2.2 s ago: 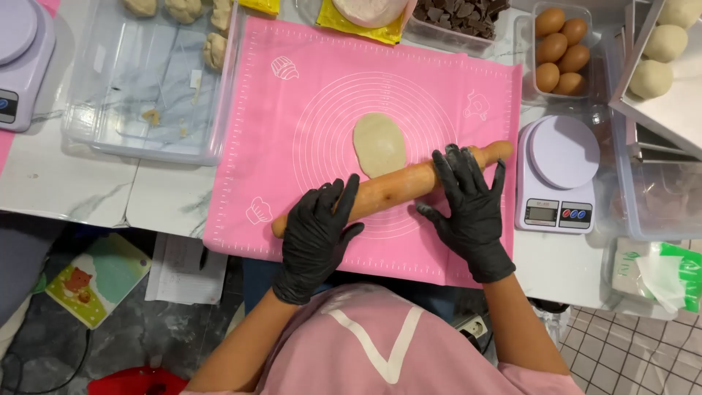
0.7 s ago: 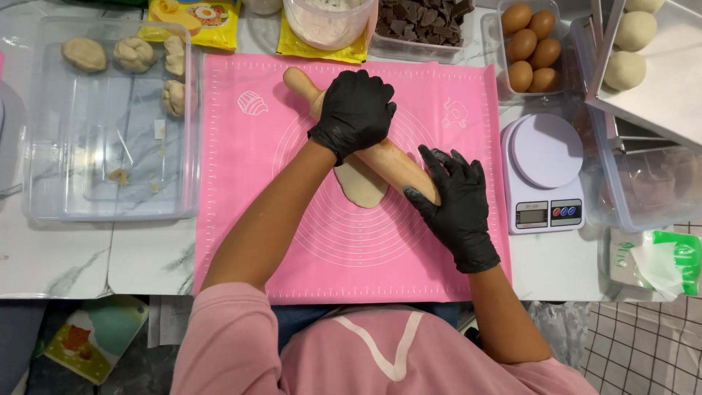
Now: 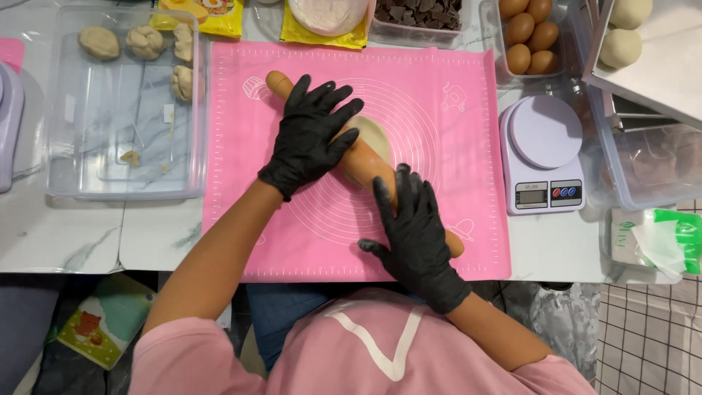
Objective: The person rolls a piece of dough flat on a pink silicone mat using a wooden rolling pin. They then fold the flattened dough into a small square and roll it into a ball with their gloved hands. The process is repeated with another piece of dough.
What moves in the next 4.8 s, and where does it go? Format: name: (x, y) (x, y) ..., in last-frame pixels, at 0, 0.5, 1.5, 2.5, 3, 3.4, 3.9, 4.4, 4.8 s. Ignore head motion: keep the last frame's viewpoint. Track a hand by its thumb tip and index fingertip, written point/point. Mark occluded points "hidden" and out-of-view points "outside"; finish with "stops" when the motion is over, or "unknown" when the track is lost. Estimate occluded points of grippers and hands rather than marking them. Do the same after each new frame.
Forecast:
wooden rolling pin: (363, 163) (371, 151) (395, 140) (391, 159) (431, 151) (405, 126) (365, 135) (368, 132) (377, 147)
left hand: (358, 132)/(360, 103) (385, 119)/(387, 72) (442, 99)/(446, 59) (444, 114)/(444, 74) (473, 32)/(503, 28) (294, 107)/(271, 53) (334, 184)/(330, 136) (355, 154)/(339, 112) (377, 193)/(364, 132)
right hand: (361, 245)/(374, 178) (371, 232)/(391, 170) (390, 209)/(425, 157) (361, 248)/(384, 185) (405, 187)/(460, 131) (448, 190)/(447, 96) (395, 135)/(361, 118) (371, 76)/(389, 86) (400, 98)/(381, 68)

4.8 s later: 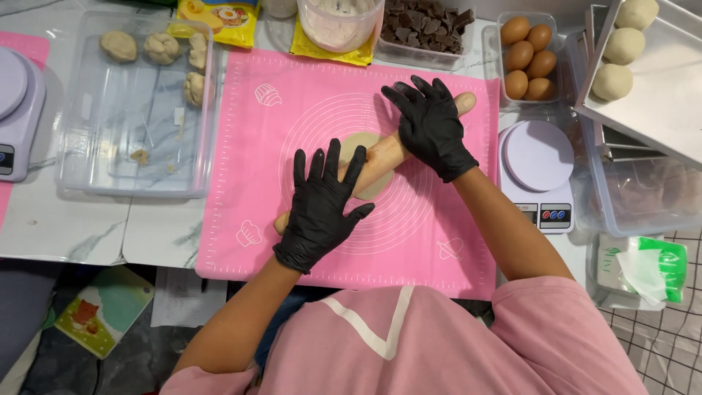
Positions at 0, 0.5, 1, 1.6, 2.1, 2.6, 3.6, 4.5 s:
wooden rolling pin: (375, 162) (386, 180) (400, 209) (378, 186) (359, 178) (337, 144) (355, 174) (317, 131)
left hand: (373, 206)/(363, 149) (397, 246)/(381, 183) (400, 304)/(398, 250) (332, 243)/(331, 213) (361, 222)/(334, 170) (313, 155)/(282, 114) (353, 205)/(323, 156) (314, 169)/(291, 114)
right hand: (401, 116)/(384, 88) (425, 141)/(406, 115) (451, 191)/(440, 155) (429, 150)/(402, 132) (363, 142)/(342, 126) (311, 89)/(334, 100) (359, 136)/(350, 96) (307, 64)/(308, 76)

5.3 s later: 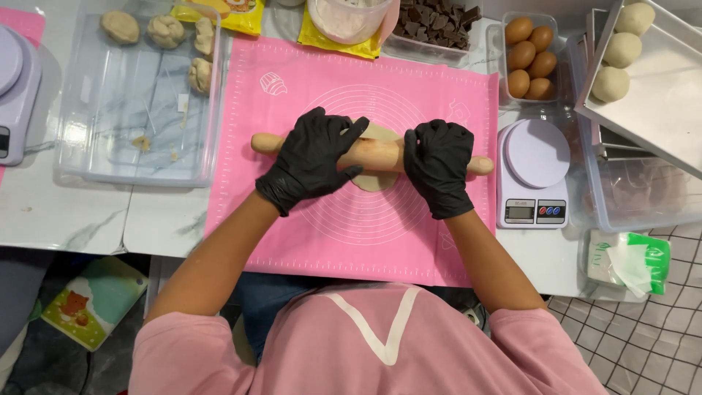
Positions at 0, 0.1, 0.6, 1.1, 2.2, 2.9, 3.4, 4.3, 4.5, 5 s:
wooden rolling pin: (373, 155) (373, 152) (377, 126) (382, 102) (368, 156) (360, 117) (347, 94) (377, 123) (377, 142) (382, 145)
left hand: (359, 169)/(368, 118) (378, 164)/(378, 114) (387, 99)/(382, 68) (381, 41)/(365, 54) (362, 178)/(352, 122) (342, 90)/(320, 88) (312, 27)/(299, 40) (334, 140)/(355, 89) (348, 138)/(376, 106) (371, 134)/(385, 114)
right hand: (407, 131)/(415, 139) (399, 133)/(400, 123) (401, 90)/(402, 74) (420, 30)/(426, 62) (381, 167)/(375, 125) (356, 68)/(369, 71) outside/(382, 26) (409, 150)/(405, 106) (400, 185)/(406, 138) (390, 192)/(407, 148)

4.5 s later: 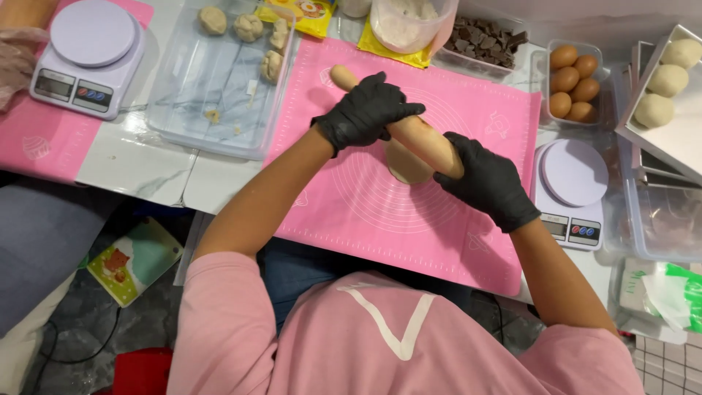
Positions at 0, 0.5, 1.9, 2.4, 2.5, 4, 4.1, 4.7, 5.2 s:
wooden rolling pin: (421, 140) (424, 146) (396, 147) (376, 160) (369, 159) (421, 150) (425, 148) (420, 158) (422, 169)
left hand: (393, 137)/(424, 108) (414, 137)/(429, 121) (409, 123)/(426, 105) (366, 147)/(378, 116) (358, 152)/(370, 119) (416, 105)/(408, 77) (414, 102)/(406, 73) (415, 122)/(396, 86) (414, 150)/(406, 110)
right hand: (439, 181)/(450, 137) (428, 187)/(449, 149) (365, 199)/(392, 145) (335, 229)/(345, 178) (349, 231)/(358, 179) (427, 97)/(440, 78) (427, 95)/(439, 77) (417, 116)/(430, 84) (416, 146)/(438, 107)

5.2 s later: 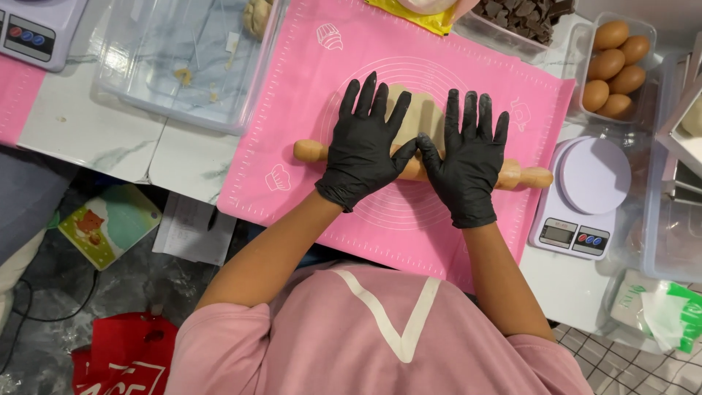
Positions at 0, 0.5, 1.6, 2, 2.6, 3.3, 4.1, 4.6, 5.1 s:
wooden rolling pin: (422, 165) (416, 194) (436, 187) (433, 138) (430, 152) (413, 149) (417, 142) (430, 134) (390, 142)
left hand: (416, 141)/(411, 93) (412, 200)/(409, 149) (374, 225)/(353, 181) (336, 211)/(322, 169) (333, 206)/(321, 164) (332, 199)/(321, 157) (334, 194)/(316, 150) stops
right hand: (418, 137)/(450, 92) (413, 190)/(436, 149) (454, 196)/(437, 155) (437, 188)/(458, 121) (401, 160)/(438, 113) (387, 123)/(403, 76) (392, 121)/(415, 68) (433, 107)/(445, 70) (343, 132)/(370, 79)

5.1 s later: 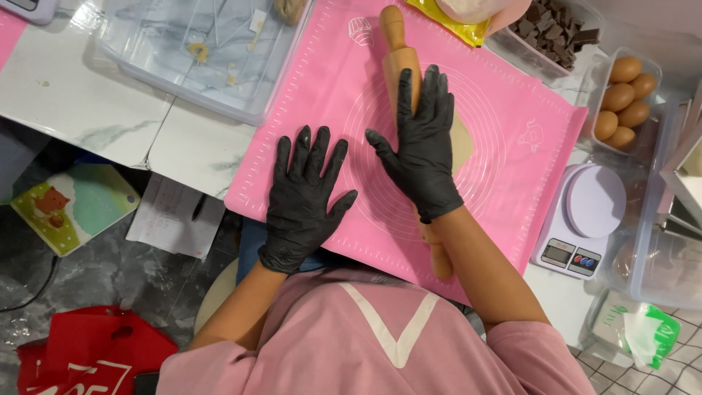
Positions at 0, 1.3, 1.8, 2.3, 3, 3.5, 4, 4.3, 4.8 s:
wooden rolling pin: (417, 145) (438, 136) (412, 136) (408, 138) (390, 140) (447, 142) (447, 135) (474, 133) (453, 133)
left hand: (355, 188)/(345, 140) (355, 192)/(347, 144) (358, 191)/(352, 143) (357, 191)/(352, 143) (355, 199)/(351, 153) (354, 198)/(349, 148) (368, 179)/(361, 127) (364, 182)/(365, 131) (366, 185)/(367, 137)
right hand: (368, 129)/(406, 76) (425, 112)/(453, 70) (376, 124)/(412, 68) (367, 123)/(400, 64) (374, 160)/(359, 113) (427, 159)/(432, 108) (395, 146)/(407, 92) (440, 122)/(475, 63) (399, 141)/(434, 78)

